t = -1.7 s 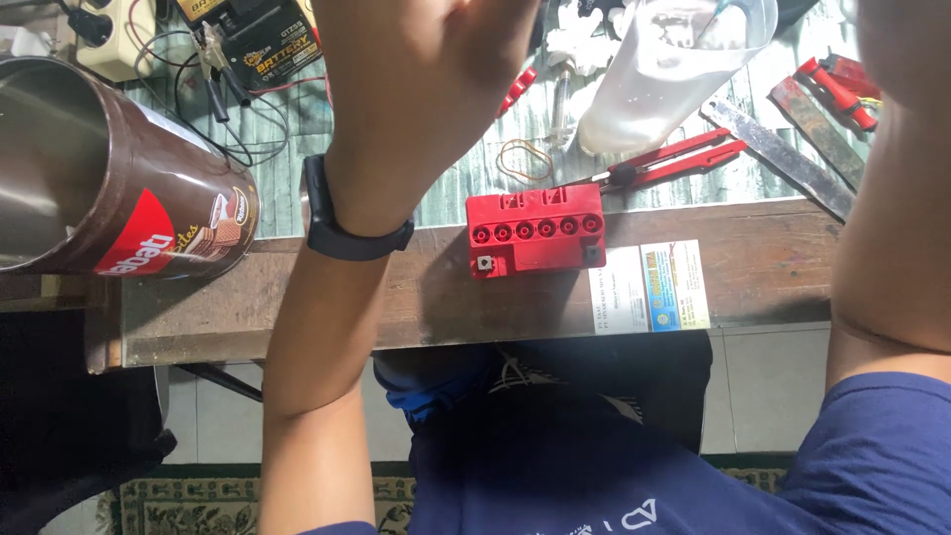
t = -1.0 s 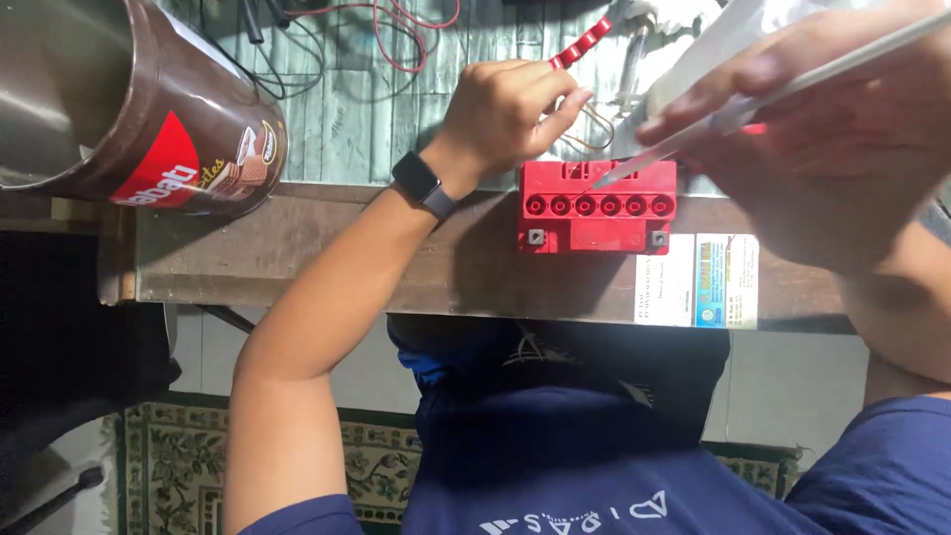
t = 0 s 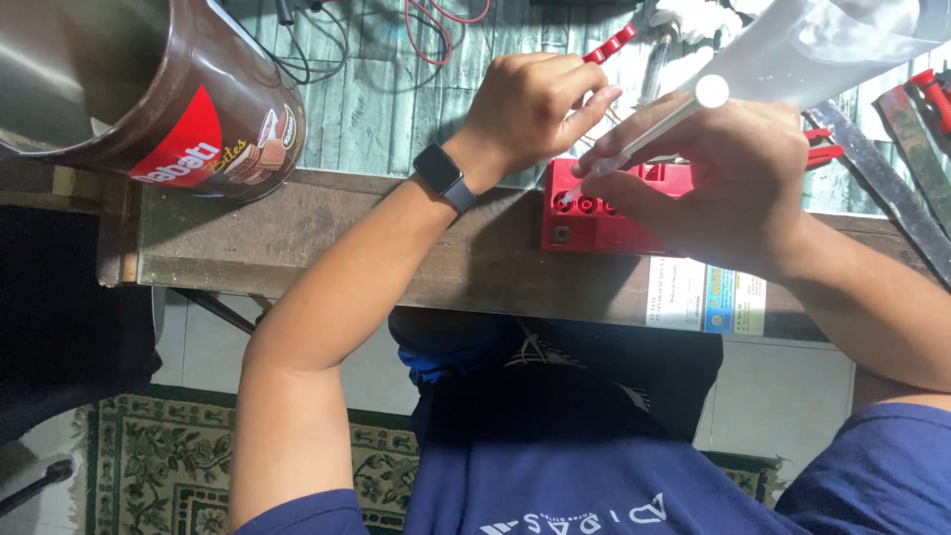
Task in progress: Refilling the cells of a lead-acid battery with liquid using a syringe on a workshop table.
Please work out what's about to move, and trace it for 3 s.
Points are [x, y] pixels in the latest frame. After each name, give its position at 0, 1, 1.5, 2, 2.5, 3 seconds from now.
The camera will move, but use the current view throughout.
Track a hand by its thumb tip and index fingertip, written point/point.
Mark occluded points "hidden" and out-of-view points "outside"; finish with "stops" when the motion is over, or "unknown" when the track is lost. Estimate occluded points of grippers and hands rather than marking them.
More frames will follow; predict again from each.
thin clear plastic syringe: [632, 149] [620, 149] [618, 150] [612, 156] [605, 163] [600, 168]
right hand: [576, 180]/[629, 163] [597, 186]/[731, 64] [603, 185]/[709, 89] [605, 192]/[688, 99] [609, 196]/[661, 112] [596, 195]/[644, 130]

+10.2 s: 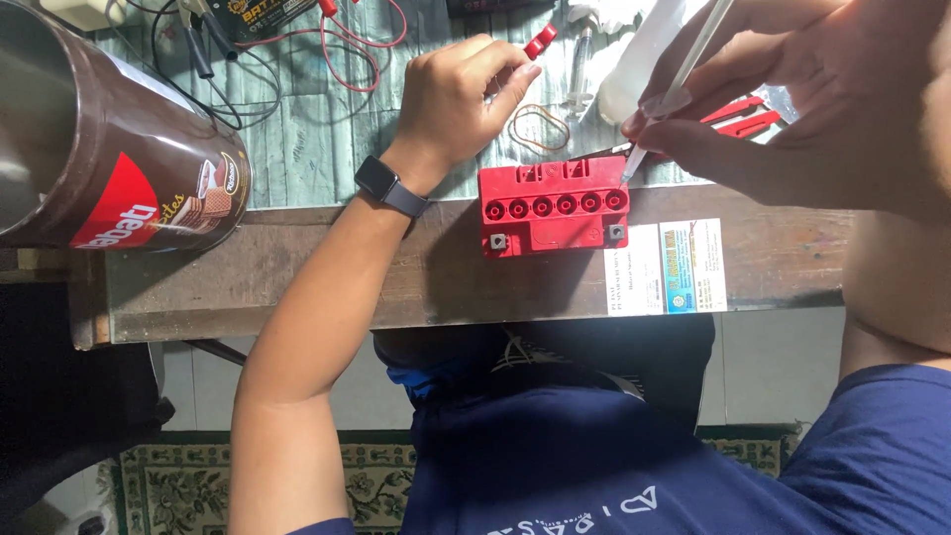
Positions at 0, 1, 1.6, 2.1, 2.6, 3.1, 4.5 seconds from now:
thin clear plastic syringe: [672, 92] [642, 120] [648, 133] [639, 133] [633, 140] [627, 149] [617, 168]
right hand: [643, 146]/[710, 4] [638, 167]/[658, 11] [646, 173]/[657, 15] [642, 164]/[665, 35] [627, 162]/[653, 74] [620, 177]/[648, 112] [608, 174]/[641, 140]

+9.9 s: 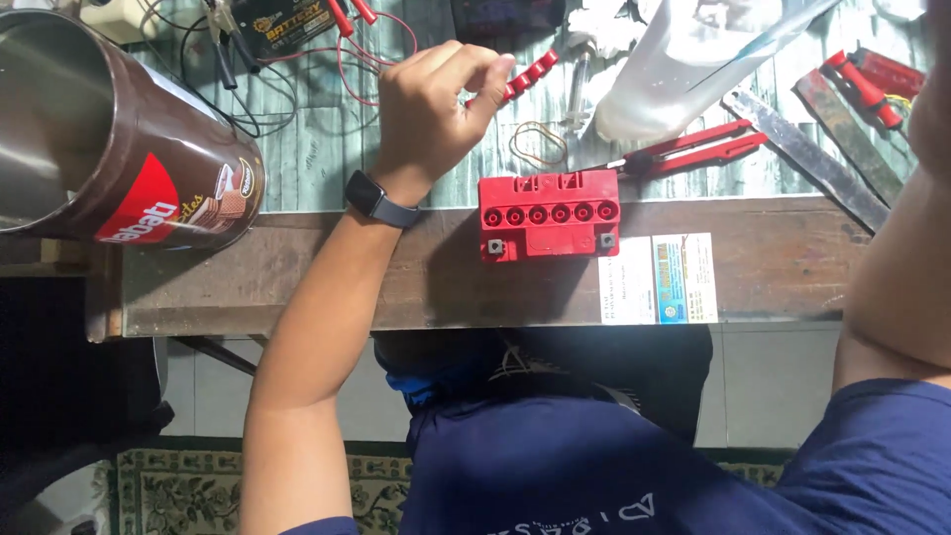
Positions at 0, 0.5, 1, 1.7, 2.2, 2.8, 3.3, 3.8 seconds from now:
thin clear plastic syringe: hidden [680, 99] [633, 115] [605, 149] [604, 154] [598, 164] [591, 170] [586, 176]

